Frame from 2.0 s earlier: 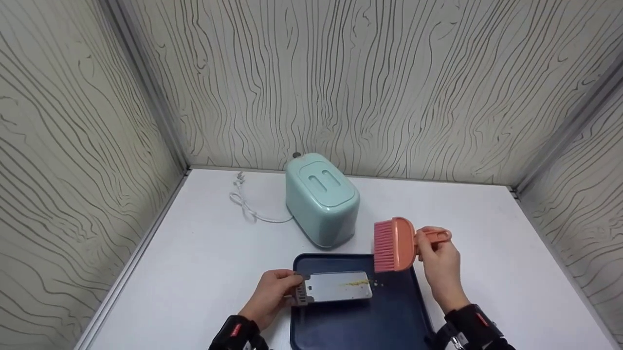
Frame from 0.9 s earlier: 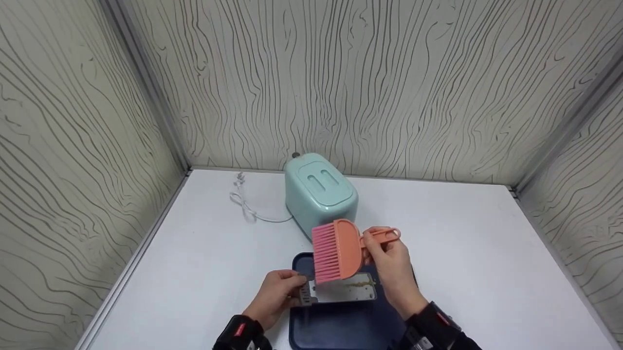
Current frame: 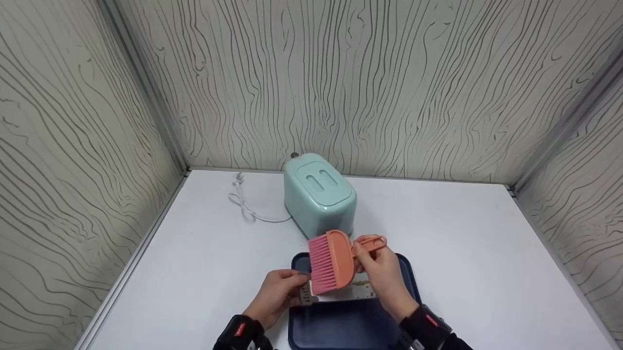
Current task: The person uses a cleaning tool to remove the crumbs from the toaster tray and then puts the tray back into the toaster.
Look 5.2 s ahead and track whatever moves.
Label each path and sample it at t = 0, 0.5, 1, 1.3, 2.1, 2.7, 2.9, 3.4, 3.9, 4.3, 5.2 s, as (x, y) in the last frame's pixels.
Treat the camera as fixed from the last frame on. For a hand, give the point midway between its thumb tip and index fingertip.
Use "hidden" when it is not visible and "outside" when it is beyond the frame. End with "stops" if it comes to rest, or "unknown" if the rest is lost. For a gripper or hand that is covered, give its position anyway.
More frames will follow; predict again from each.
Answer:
orange hand brush with pink bristles: (340, 259) (357, 258) (376, 257) (381, 257) (386, 255) (396, 253) (393, 248) (367, 250) (346, 262) (343, 271) (358, 274)
metal crumb tray with gray handle: (337, 294) (329, 287) (331, 287) (330, 286) (330, 286) (330, 286) (330, 286) (333, 287) (312, 290) (307, 291) (321, 286)
right hand: (360, 253) (378, 250) (396, 250) (401, 250) (407, 249) (416, 247) (414, 243) (392, 244) (370, 251) (366, 258) (380, 262)

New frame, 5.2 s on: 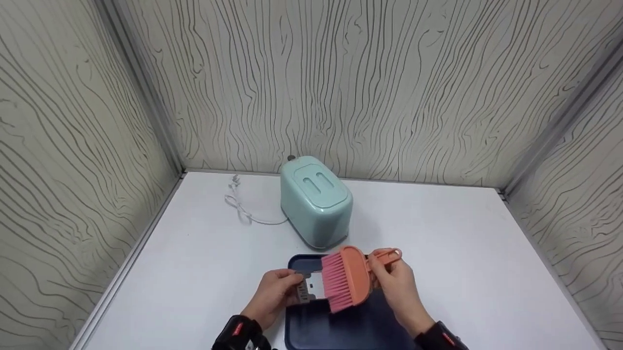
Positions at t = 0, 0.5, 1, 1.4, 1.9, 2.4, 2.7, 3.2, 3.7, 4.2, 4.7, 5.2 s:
orange hand brush with pink bristles: (354, 275) (377, 274) (390, 273) (391, 273) (396, 269) (389, 257) (380, 257) (379, 265) (382, 273) (389, 277) (394, 277) (401, 258)
right hand: (375, 263) (397, 262) (410, 265) (412, 264) (418, 262) (414, 256) (405, 257) (404, 263) (410, 267) (416, 270) (422, 269) (427, 255)

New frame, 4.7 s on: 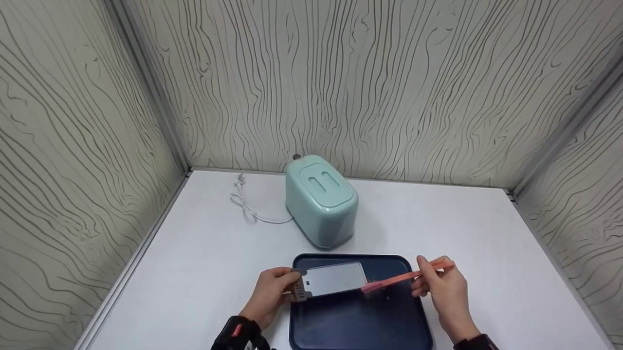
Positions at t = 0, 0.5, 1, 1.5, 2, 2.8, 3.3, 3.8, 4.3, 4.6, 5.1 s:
orange hand brush with pink bristles: (400, 278) (407, 259) (373, 248) (346, 257) (343, 262) (375, 262) (391, 262) (403, 260) (393, 252) (372, 252) (343, 266)
metal crumb tray with gray handle: (330, 280) (332, 285) (335, 289) (337, 292) (339, 295) (335, 291) (332, 290) (331, 288) (333, 289) (336, 291) (340, 299)
left hand: (308, 280) (311, 285) (314, 288) (316, 288) (317, 288) (314, 287) (312, 288) (311, 287) (312, 288) (314, 289) (317, 290)
right hand: (429, 270) (433, 256) (400, 245) (368, 251) (363, 255) (395, 256) (412, 257) (424, 260) (415, 246) (394, 245) (365, 256)

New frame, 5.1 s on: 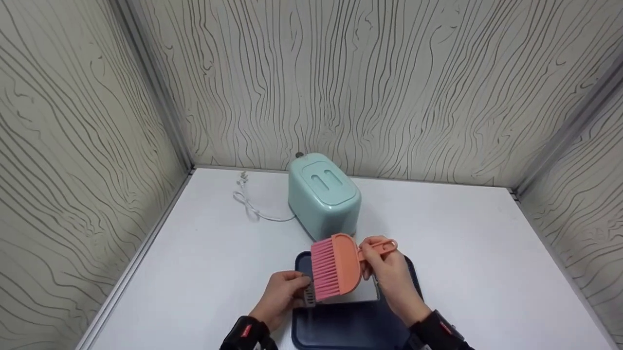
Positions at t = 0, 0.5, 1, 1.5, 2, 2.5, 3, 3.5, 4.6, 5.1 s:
orange hand brush with pink bristles: (346, 263) (344, 274) (360, 272) (379, 272) (396, 271) (404, 269) (399, 258) (383, 261) (389, 276) (394, 279)
metal crumb tray with gray handle: (343, 297) (309, 295) (321, 285) (331, 283) (331, 282) (331, 282) (332, 282) (334, 284) (330, 278) (330, 277)
left hand: (319, 287) (319, 285) (315, 283) (312, 281) (311, 281) (310, 282) (311, 282) (312, 283) (309, 280) (309, 278)
right hand: (368, 253) (364, 262) (380, 262) (399, 263) (418, 272) (424, 263) (425, 255) (410, 261) (423, 271) (425, 272)

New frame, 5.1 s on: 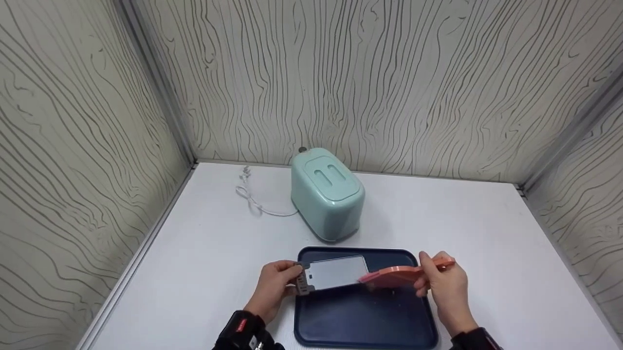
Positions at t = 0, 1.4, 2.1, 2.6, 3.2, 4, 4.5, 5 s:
orange hand brush with pink bristles: (397, 275) (346, 257) (362, 257) (382, 254) (394, 254) (385, 255) (358, 266) (345, 277)
metal crumb tray with gray handle: (333, 273) (343, 289) (330, 280) (336, 280) (335, 278) (336, 277) (320, 280) (309, 288)
right hand: (429, 269) (369, 255) (380, 250) (398, 247) (412, 249) (405, 249) (380, 257) (365, 267)

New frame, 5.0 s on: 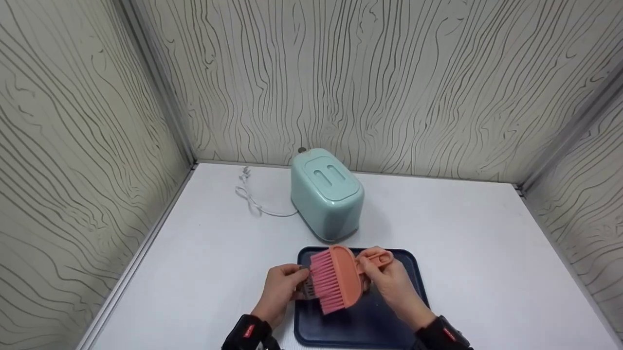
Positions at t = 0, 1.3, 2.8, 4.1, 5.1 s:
orange hand brush with pink bristles: (345, 276) (393, 270) (387, 255) (389, 271) (399, 274)
metal crumb tray with gray handle: (309, 288) (335, 275) (332, 275) (330, 271) (329, 269)
right hand: (365, 267) (410, 262) (410, 254) (418, 264) (428, 266)

